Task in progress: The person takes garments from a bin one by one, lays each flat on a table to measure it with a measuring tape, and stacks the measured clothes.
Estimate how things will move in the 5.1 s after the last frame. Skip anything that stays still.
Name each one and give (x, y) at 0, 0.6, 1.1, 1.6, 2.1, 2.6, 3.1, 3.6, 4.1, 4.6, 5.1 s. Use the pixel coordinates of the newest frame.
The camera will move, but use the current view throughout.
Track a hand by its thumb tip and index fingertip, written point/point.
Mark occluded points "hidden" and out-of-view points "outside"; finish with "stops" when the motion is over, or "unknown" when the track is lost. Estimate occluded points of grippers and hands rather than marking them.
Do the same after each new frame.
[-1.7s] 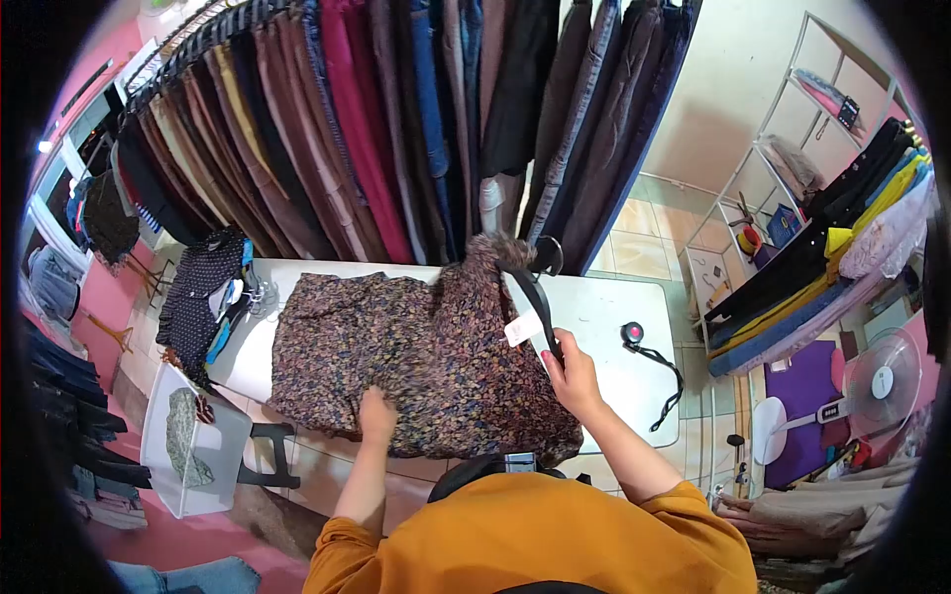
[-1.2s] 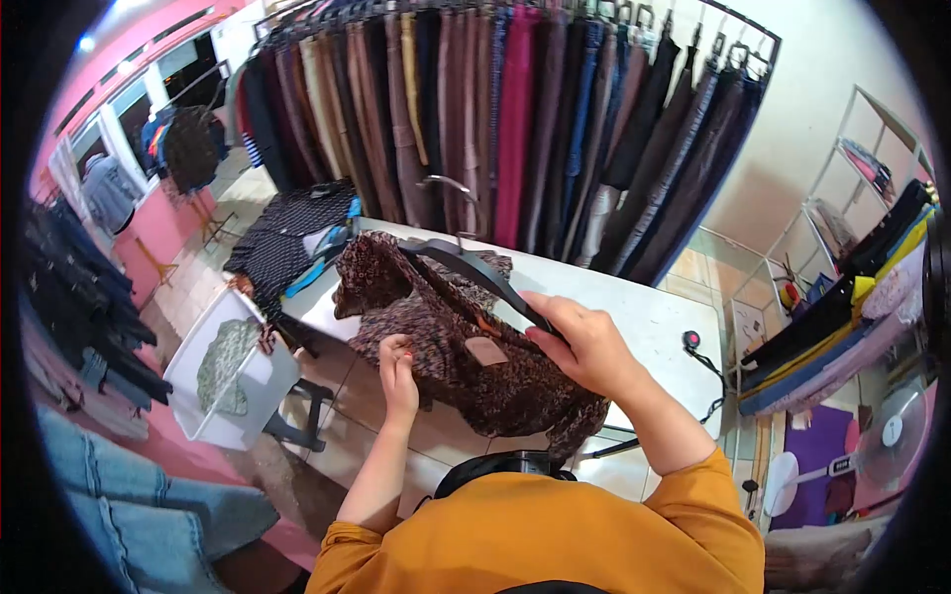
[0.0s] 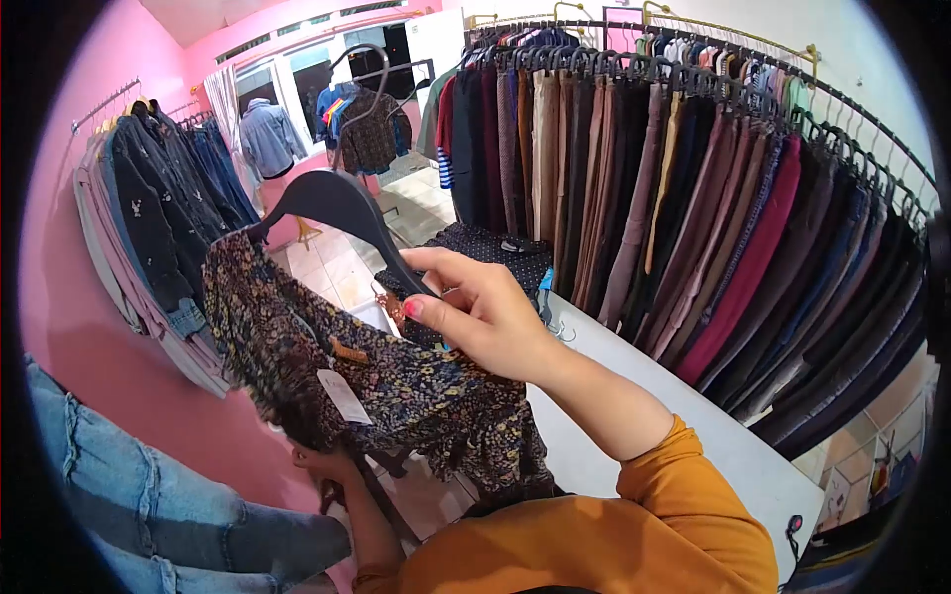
dark floral dress on a black hanger: (379, 386) (327, 356) (433, 235) (468, 283) stops
green floral dress on a black hanger: (351, 368) (351, 368) (351, 368) (351, 368) (348, 373) (348, 374) (340, 349) (367, 376) (454, 417) (636, 495) (717, 518)
left hand: (320, 430)/(286, 444) (240, 351)/(240, 346) (369, 171)/(371, 155) (372, 307)/(369, 298) (353, 396)/(341, 388) (356, 395)/(345, 400) (337, 362)/(326, 357) (418, 356)/(437, 370) (433, 408)/(407, 371) (537, 511)/(534, 483) (662, 483)/(656, 438)
right hand: (410, 307)/(399, 267) (382, 276)/(380, 256) (505, 271)/(515, 267) (525, 344)/(529, 347) (499, 366)/(504, 366) (501, 368)/(507, 367) (496, 385)/(499, 382) (430, 442)/(431, 408) (565, 464)/(567, 448) (789, 550)/(801, 540) (812, 503)/(823, 489)

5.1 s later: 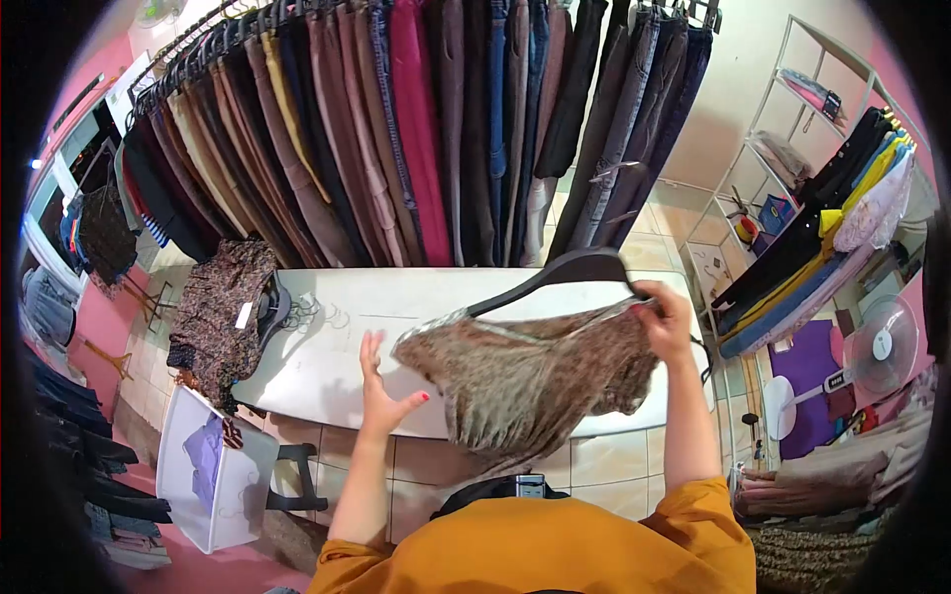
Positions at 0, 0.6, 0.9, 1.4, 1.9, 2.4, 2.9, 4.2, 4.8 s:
green floral dress on a black hanger: (528, 379) (486, 396) (484, 370) stops
black and pink tape measure with strap: (665, 316) (665, 316) (665, 316) (665, 316) (665, 316) (665, 316) (665, 316) (660, 336) (661, 337)
left hand: (426, 385)/(390, 347) (409, 362)/(397, 358) (405, 290)/(398, 286) (428, 314)/(413, 292) (375, 327)/(358, 319) (375, 295)/(364, 288) (406, 349)/(384, 325) (526, 263)/(530, 264) (523, 261)/(522, 262)
right hand: (633, 307)/(634, 287) (552, 311)/(555, 304) (543, 274)/(546, 270) (582, 331)/(594, 320) (638, 330)/(649, 322) (619, 343)/(632, 328) (659, 319)/(674, 303) (663, 344)/(663, 328) (662, 348)/(663, 333)

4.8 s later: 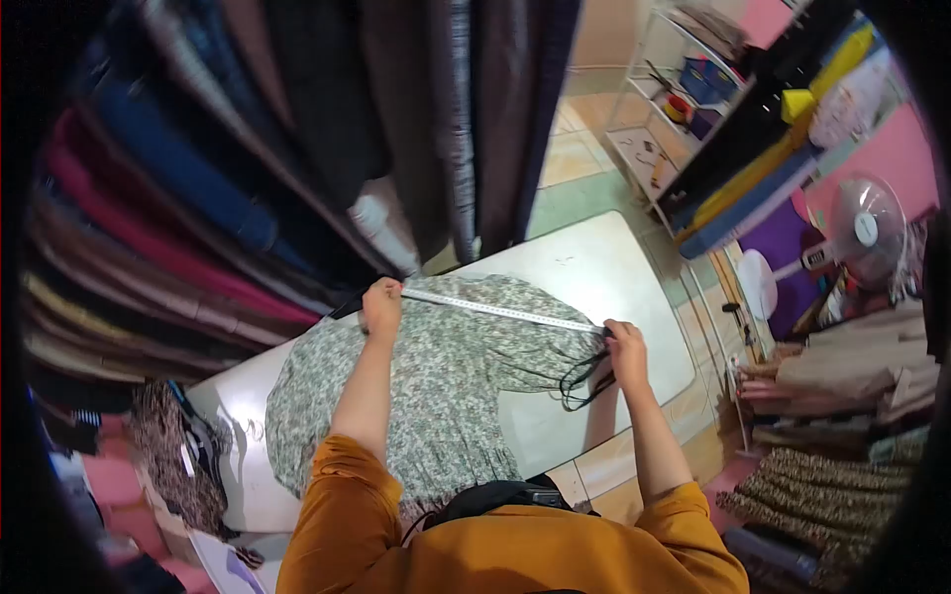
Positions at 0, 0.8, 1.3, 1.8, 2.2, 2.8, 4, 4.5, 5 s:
green floral dress on a black hanger: (428, 398) (428, 398) (428, 398) (428, 398) (428, 398) (417, 390) (462, 370) (454, 367) (452, 368)
black and pink tape measure with strap: (608, 333) (324, 329) (333, 327) (527, 383) (519, 384) (438, 336) (677, 350) (642, 366) (592, 385)
left hand: (397, 285)/(396, 286) (283, 486)/(286, 486) (274, 484)/(276, 484) (331, 447)/(331, 446) (327, 443)/(328, 443) (383, 508)/(367, 508) (397, 363)/(371, 333) (326, 460)/(292, 453) (282, 461)/(256, 457)
right hand: (613, 343)/(609, 324) (331, 335)/(315, 330) (339, 335)/(324, 324) (530, 387)/(522, 372) (521, 391)/(512, 376) (431, 329)/(428, 333) (674, 351)/(679, 350) (631, 353)/(636, 336) (566, 351)/(578, 358)

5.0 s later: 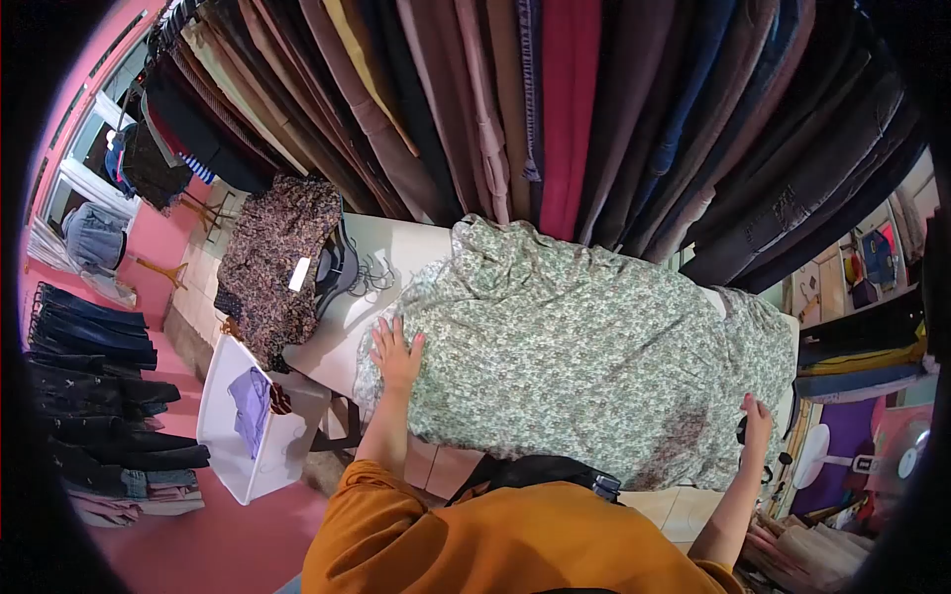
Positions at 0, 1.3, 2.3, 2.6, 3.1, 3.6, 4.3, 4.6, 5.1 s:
green floral dress on a black hanger: (565, 356) (565, 356) (565, 356) (565, 356) (565, 356) (565, 356) (534, 349) (511, 348) (525, 345)
black and pink tape measure with strap: (743, 431) (627, 381) (740, 402) (791, 422) (776, 414) (761, 413) (859, 429) (782, 366) (784, 374)
left hand: (424, 340)/(394, 319) (364, 323)/(365, 323) (523, 391)/(518, 354) (521, 391)/(517, 353) (557, 398)/(553, 361) unknown
right hand: (749, 395)/(745, 406) (633, 391)/(620, 379) (733, 405)/(743, 398) (780, 421)/(789, 417) (775, 419)/(783, 408) (761, 421)/(770, 410) (859, 431)/(865, 430) (783, 368)/(789, 365) (712, 399)/(721, 395)

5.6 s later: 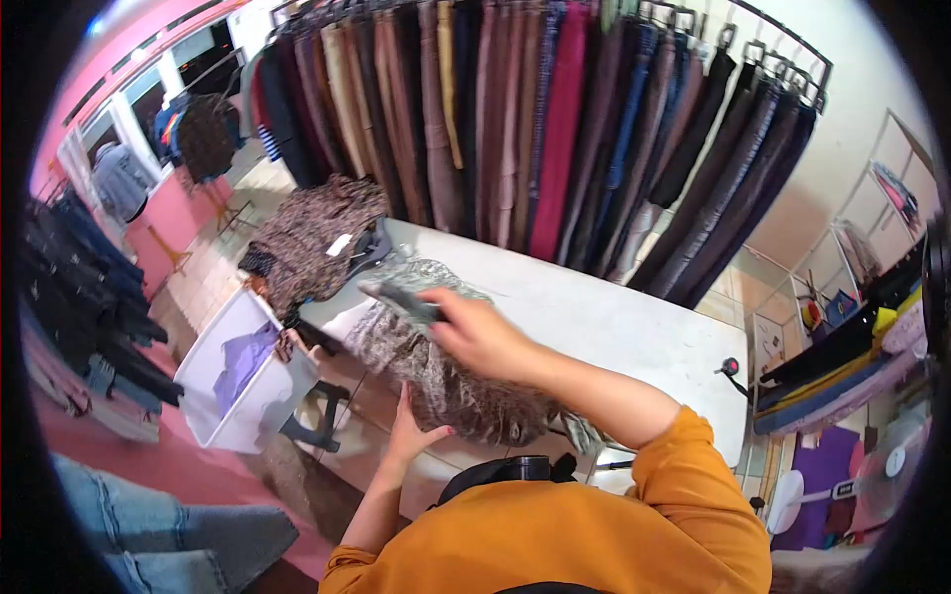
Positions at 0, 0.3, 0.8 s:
green floral dress on a black hanger: (453, 364) (286, 417) (259, 367)
left hand: (449, 428)/(406, 383) (402, 456)/(319, 427) (268, 437)/(235, 440)
right hand: (433, 325)/(426, 296) (195, 400)/(180, 371) (159, 229)/(150, 214)

